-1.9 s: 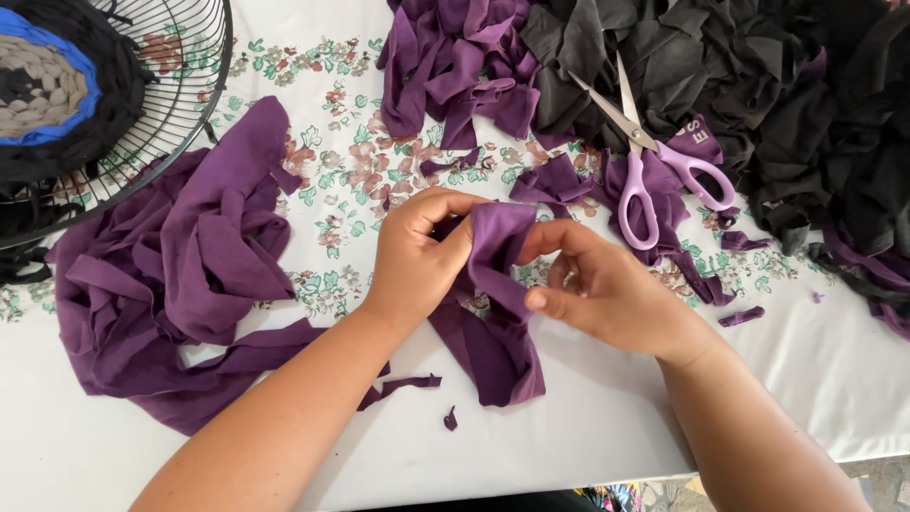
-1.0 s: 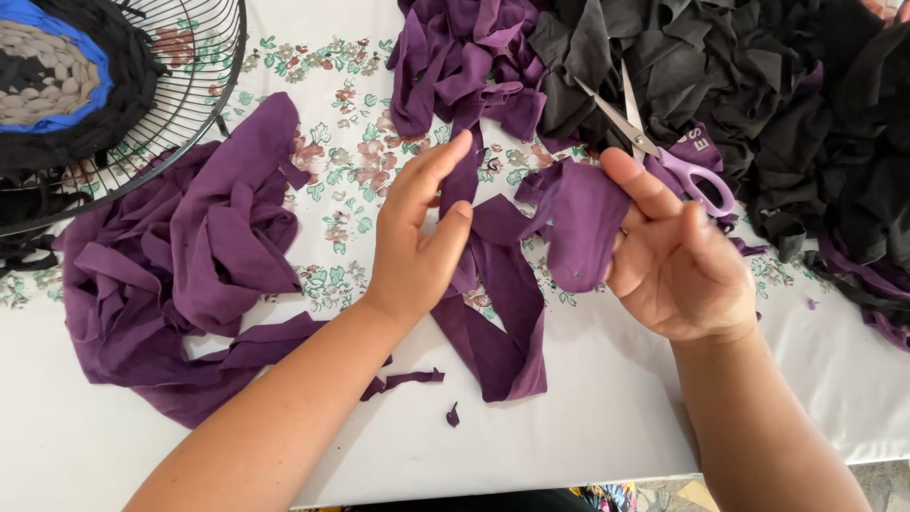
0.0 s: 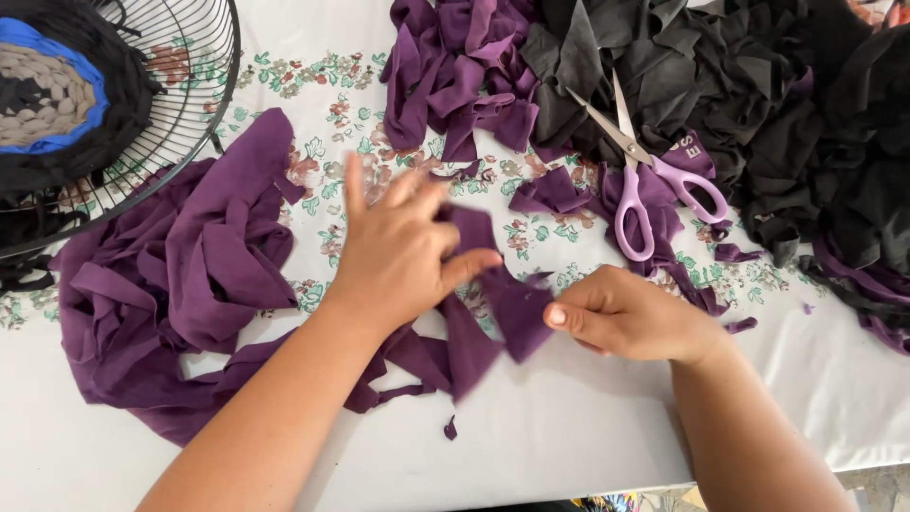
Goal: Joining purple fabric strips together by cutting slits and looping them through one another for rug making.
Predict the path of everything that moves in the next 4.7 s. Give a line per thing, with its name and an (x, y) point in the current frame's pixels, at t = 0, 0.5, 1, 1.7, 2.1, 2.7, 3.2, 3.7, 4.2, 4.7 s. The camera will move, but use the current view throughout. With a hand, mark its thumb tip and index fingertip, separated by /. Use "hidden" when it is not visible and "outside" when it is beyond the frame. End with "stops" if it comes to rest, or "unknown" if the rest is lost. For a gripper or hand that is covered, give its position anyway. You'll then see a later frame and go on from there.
lilac-handled scissors: (641, 158) (641, 158) (657, 169) (718, 142) (497, 182) (523, 204) (575, 256) (555, 313) stops
purple fabric strip with rounded end: (476, 299) (468, 246) (424, 245) (410, 246) (357, 252) stops
long purple fabric strip: (626, 202) (626, 202) (626, 202) (626, 202) (708, 226) (674, 215) (759, 170) (520, 283) (550, 249) (574, 241)
left hand: (500, 258)/(447, 247) (487, 260)/(454, 258) (532, 283)/(519, 215) (540, 285)/(539, 237) (515, 260)/(521, 225) (519, 277)/(526, 234) (538, 298)/(538, 269) (512, 271)/(532, 229) (491, 257)/(498, 235) (487, 245)/(486, 204)
right hand: (560, 321)/(589, 331) (561, 224)/(570, 190) (653, 204)/(690, 167) (733, 154)/(693, 158) (580, 227)/(579, 193) (736, 184)/(745, 149) (818, 161)/(812, 181) (600, 252)/(569, 204) (645, 223)/(616, 191) (648, 215)/(646, 209)

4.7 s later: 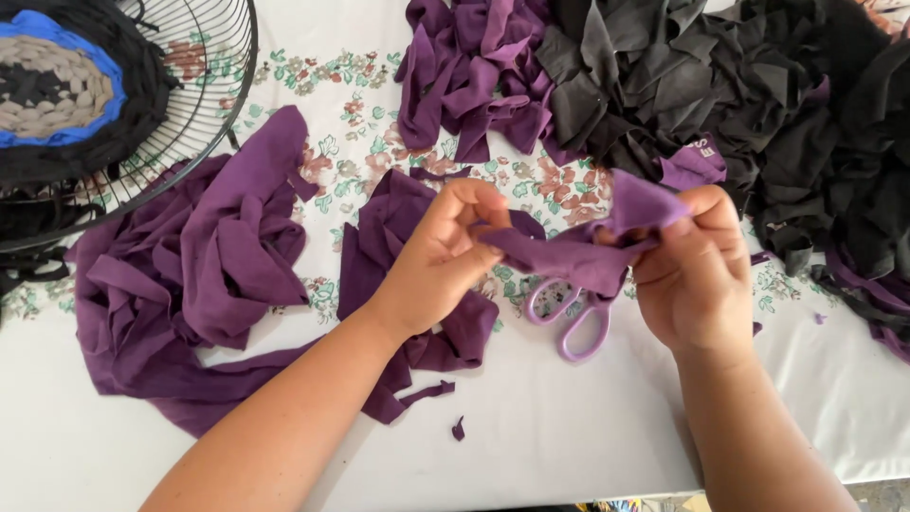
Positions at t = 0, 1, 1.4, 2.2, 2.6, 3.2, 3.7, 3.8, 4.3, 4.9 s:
long purple fabric strip: (590, 249) (543, 230) (532, 230) (510, 229) (530, 231) (532, 233) (538, 240) (539, 240) (538, 244) (502, 234)
left hand: (501, 251)/(501, 210) (372, 165)/(377, 161) (390, 169)/(388, 150) (566, 306)/(552, 260) (522, 252)/(517, 241) (550, 293)/(528, 246) (551, 283)/(537, 219) (547, 283)/(534, 220) (542, 277)/(531, 229) (527, 250)/(562, 267)
right hand: (664, 223)/(662, 218) (740, 166)/(712, 181) (670, 182)/(677, 182) (572, 273)/(580, 270) (561, 269)/(579, 257) (553, 277)/(554, 263) (579, 259)/(579, 246) (583, 257)/(580, 244) (578, 267)/(581, 214) (573, 281)/(577, 227)

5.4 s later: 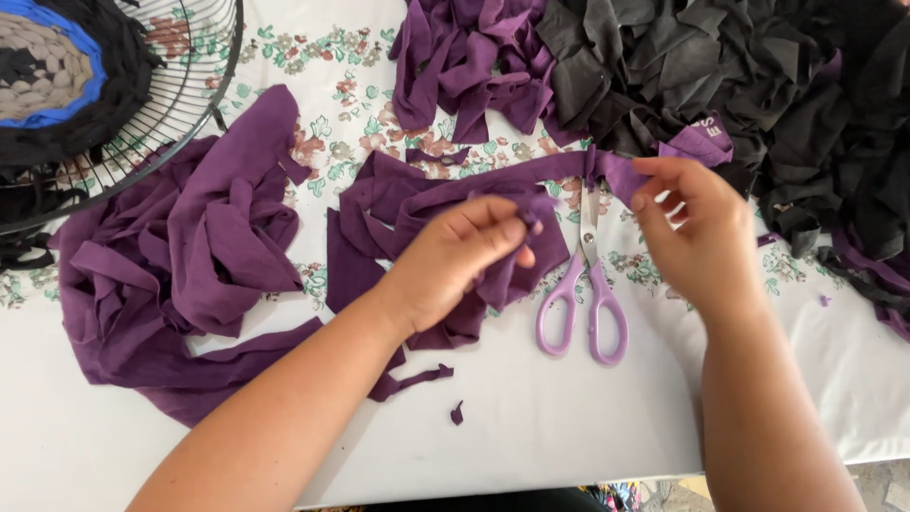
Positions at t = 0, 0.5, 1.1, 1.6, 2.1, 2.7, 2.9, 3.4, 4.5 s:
lilac-handled scissors: (587, 253) (554, 246) (606, 228) (582, 207) (582, 207) (581, 215) (589, 222) (663, 147) (509, 249)
purple fabric strip with rounded end: (363, 239) (343, 231) (303, 239) stops
long purple fabric strip: (505, 206) (459, 173) (429, 147) (446, 187) (431, 192) (417, 164) (409, 156) (436, 185) (448, 190)
left hand: (517, 232)/(537, 233) (471, 231)/(466, 221) (472, 181)/(467, 192) (558, 277)/(551, 269) (548, 267)/(529, 240) (494, 210)/(505, 189) (477, 196)/(480, 168) (413, 145)/(400, 99) (443, 163)/(419, 103)
right hand: (638, 199)/(638, 163) (556, 265)/(535, 221) (642, 260)/(651, 241) (586, 247)/(580, 241) (586, 237)/(575, 256) (619, 253)/(630, 235) (612, 273)/(632, 256) (684, 218)/(618, 218) (510, 305)/(525, 311)

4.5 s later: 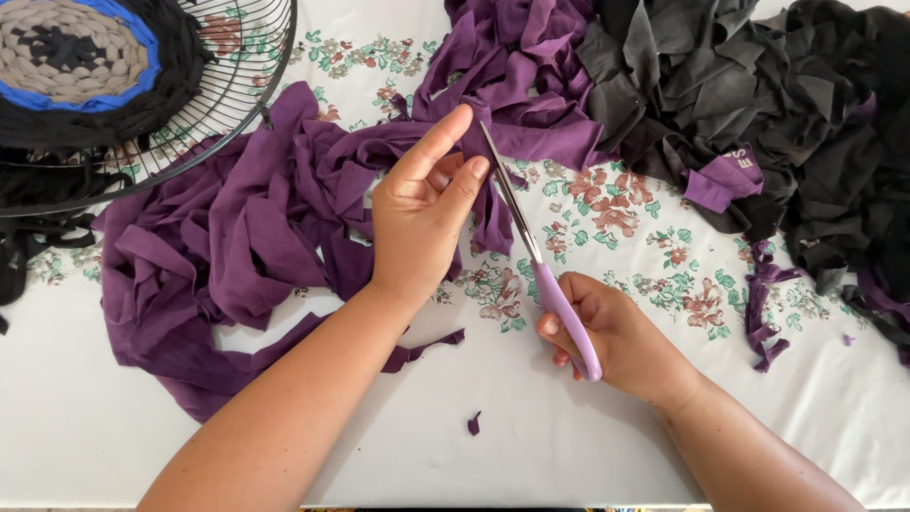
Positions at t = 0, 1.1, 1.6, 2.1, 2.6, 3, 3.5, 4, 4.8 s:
lilac-handled scissors: (537, 262) (533, 265) (543, 256) (545, 258) (548, 255) (653, 199) (812, 191) (849, 200) (647, 181)
long purple fabric strip: (483, 199) (478, 203) (488, 203) (482, 218) (481, 222) (471, 196) (533, 233) (555, 227) (537, 327)
left hand: (481, 172)/(464, 112) (470, 161)/(446, 121) (490, 174)/(470, 136) (487, 175)/(462, 139) (489, 183)/(461, 157) (580, 306)/(564, 258) (515, 235)/(527, 205) (499, 237)/(520, 217) (504, 449)/(622, 470)
right hand: (535, 318)/(548, 324) (531, 322)/(547, 330) (542, 314)/(551, 321) (546, 320)/(561, 328) (546, 315)/(561, 319) (583, 279)/(593, 260) (705, 226)/(723, 206) (719, 227)/(740, 219) (601, 252)/(610, 234)

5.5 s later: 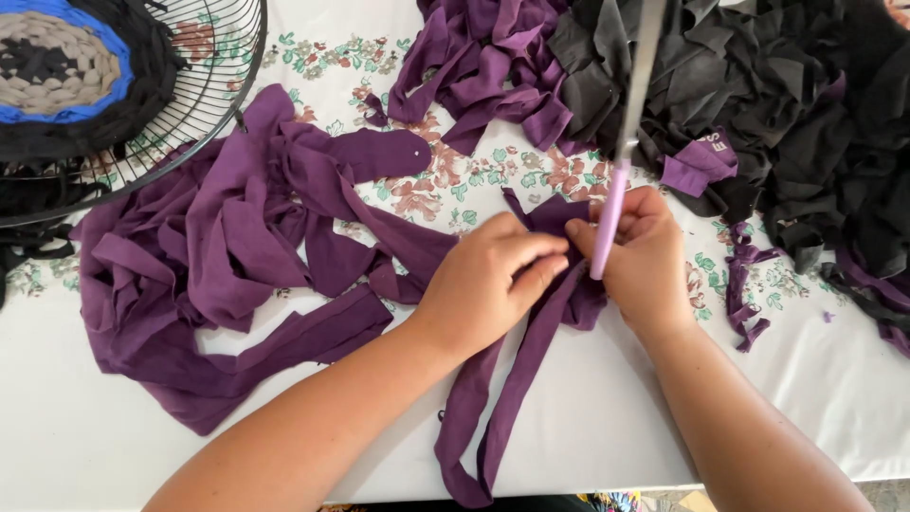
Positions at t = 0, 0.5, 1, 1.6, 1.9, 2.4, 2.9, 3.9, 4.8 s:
lilac-handled scissors: (623, 159) (641, 173) (632, 173) (630, 173) (636, 169) (652, 171) (716, 161) (647, 180) (654, 180)
long purple fabric strip: (533, 334) (519, 319) (520, 319) (523, 327) (524, 329) (528, 344) (497, 325) (499, 317) (499, 318)
left hand: (565, 270)/(558, 252) (533, 239)/(553, 238) (543, 244)/(544, 229) (560, 266)/(543, 254) (556, 260)/(548, 244) (561, 268)/(563, 232) (518, 254)/(521, 244) (542, 236)/(541, 233) (550, 243)/(546, 240)
right hand: (572, 225)/(603, 214) (576, 243)/(608, 205) (567, 249)/(588, 229) (568, 250)/(589, 227) (573, 246)/(588, 223) (579, 244)/(598, 214) (624, 213)/(643, 201) (564, 258)/(594, 219) (575, 250)/(602, 214)

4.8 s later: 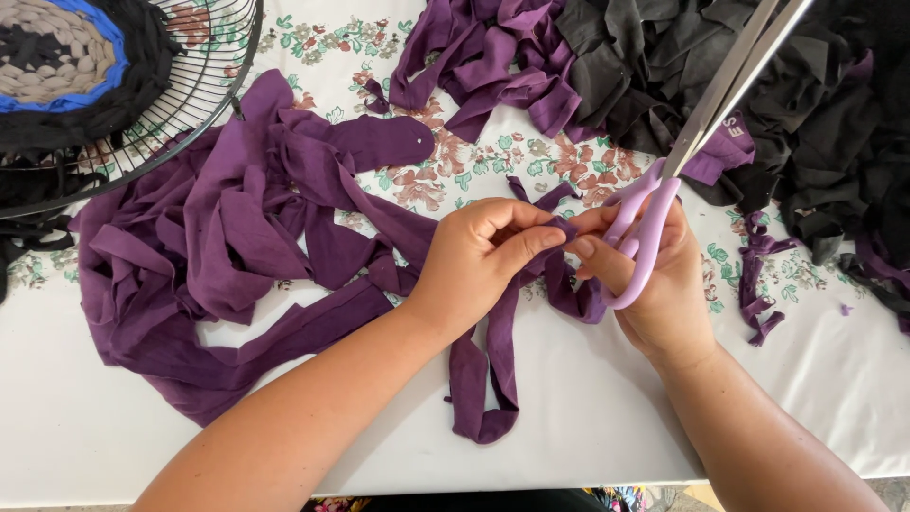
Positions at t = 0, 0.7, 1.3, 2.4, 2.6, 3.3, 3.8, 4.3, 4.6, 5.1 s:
lilac-handled scissors: (668, 171) (666, 186) (674, 181) (675, 176) (683, 174) (668, 166) (777, 147) (705, 166) (720, 171) (709, 160)
left hand: (558, 237)/(554, 233) (563, 244)/(548, 240) (566, 258)/(561, 237) (556, 258)/(562, 226) (559, 263)/(566, 247) (566, 261)/(543, 261) (533, 250)/(538, 214) (558, 238)/(556, 174) (564, 252)/(558, 204) (558, 234)/(571, 230)
right hand: (584, 244)/(612, 206) (572, 254)/(606, 215) (584, 243)/(617, 215) (585, 244)/(617, 213) (588, 242)/(621, 213) (583, 245)/(606, 210) (670, 194)/(694, 184) (610, 251)/(636, 212) (614, 243)/(636, 207) (614, 244)/(635, 203)

